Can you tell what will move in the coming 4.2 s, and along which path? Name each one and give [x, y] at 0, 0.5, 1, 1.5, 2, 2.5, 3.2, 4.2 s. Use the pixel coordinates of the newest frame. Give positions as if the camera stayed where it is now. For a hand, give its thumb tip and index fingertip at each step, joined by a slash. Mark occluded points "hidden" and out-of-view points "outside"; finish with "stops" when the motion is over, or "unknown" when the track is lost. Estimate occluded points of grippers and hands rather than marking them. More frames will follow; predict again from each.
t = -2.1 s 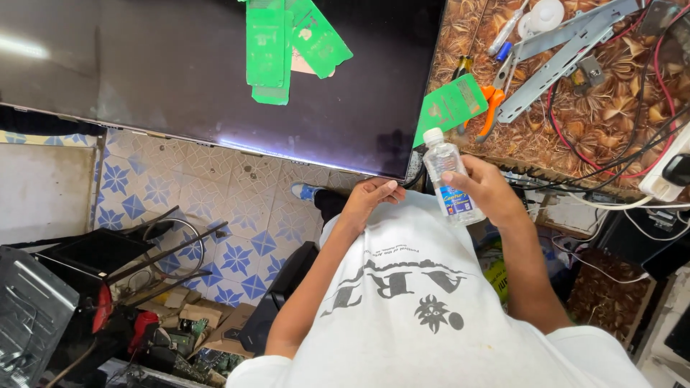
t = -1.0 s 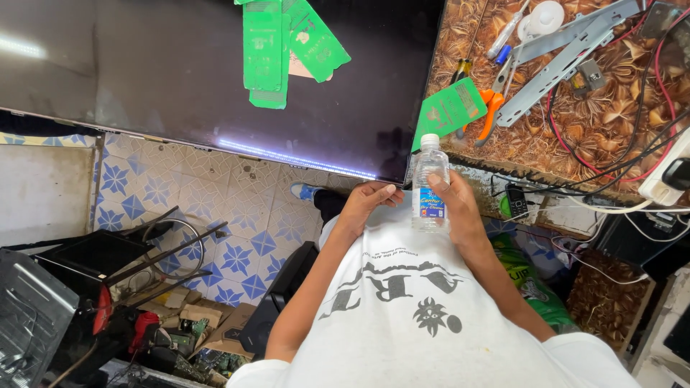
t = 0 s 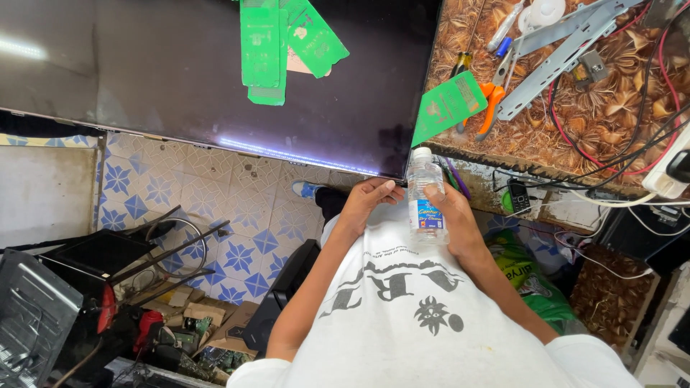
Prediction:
clear plastic bottle with white cap and blue label: [427, 198] [430, 187] [475, 150] [582, 118] [587, 123] [630, 117] [621, 103] [621, 103]
right hand: [426, 185]/[416, 187] [434, 174]/[422, 178] [480, 154]/[481, 130] [560, 118]/[625, 116] [557, 128]/[625, 130] [597, 121]/[671, 129] [443, 136]/[434, 148] [430, 113]/[427, 122]

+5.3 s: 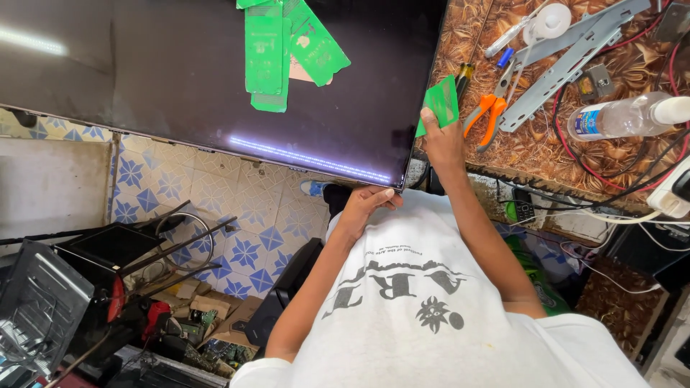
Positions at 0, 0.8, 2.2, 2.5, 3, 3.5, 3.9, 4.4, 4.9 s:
green plastic card: [439, 106] [440, 97] [436, 101] [436, 100] [436, 93] [438, 87] [439, 86] [439, 95] [431, 129]
right hand: [429, 114]/[425, 129] [431, 99]/[425, 120] [432, 106]/[428, 125] [436, 101]/[431, 122] [436, 94]/[430, 114] [437, 88]/[432, 108] [438, 88]/[434, 109] [434, 99]/[430, 119] [422, 135]/[422, 153]

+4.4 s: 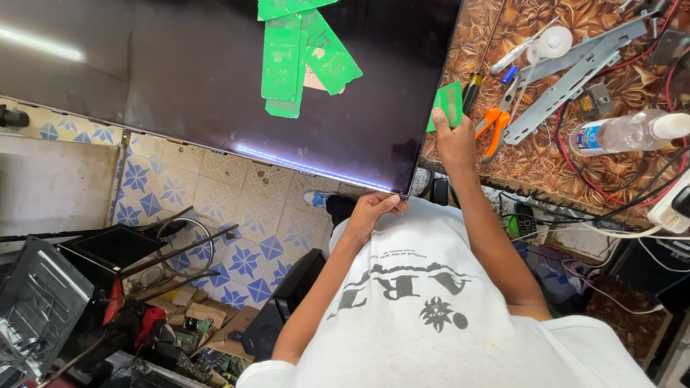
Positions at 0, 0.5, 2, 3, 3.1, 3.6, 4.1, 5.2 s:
green plastic card: [445, 108] [436, 139] [434, 142] [443, 108] [443, 107] [440, 131] [450, 128] [454, 96]
right hand: [440, 111]/[436, 130] [427, 145]/[427, 163] [430, 138]/[428, 161] [444, 106]/[434, 119] [444, 106]/[435, 118] [442, 132]/[435, 144] [457, 122]/[450, 139] [442, 98]/[452, 93]

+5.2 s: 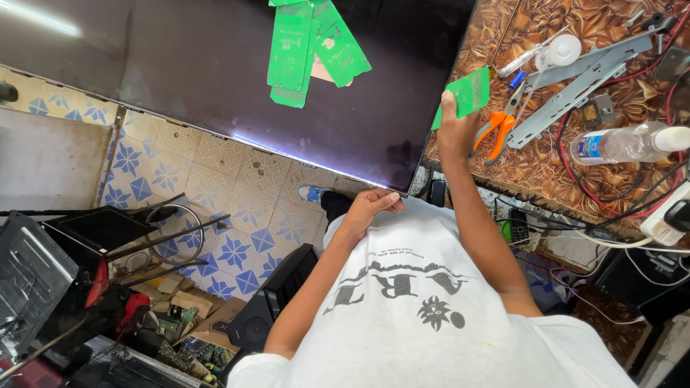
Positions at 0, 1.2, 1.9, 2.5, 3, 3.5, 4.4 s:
green plastic card: [463, 97] [463, 91] [463, 97] [471, 94] [471, 90] [470, 85] [467, 80]
right hand: [451, 97]/[461, 94] [453, 92]/[451, 94] [454, 94]/[464, 88] [464, 93]/[473, 89] [448, 92]/[461, 88] [450, 90]/[456, 92] [454, 82]/[453, 90]

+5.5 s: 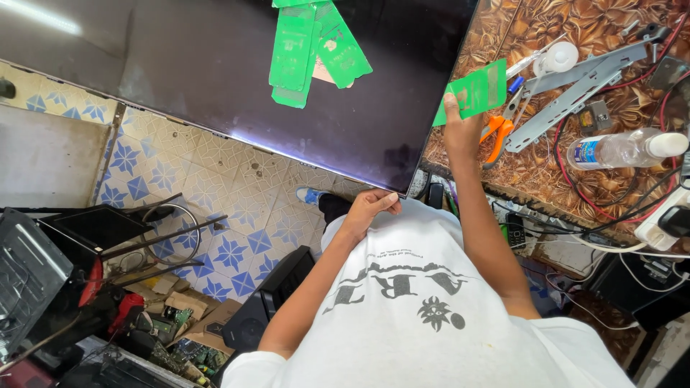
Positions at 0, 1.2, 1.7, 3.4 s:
right hand: [449, 94]/[465, 89] [450, 97]/[457, 101] [450, 88]/[458, 92] unknown

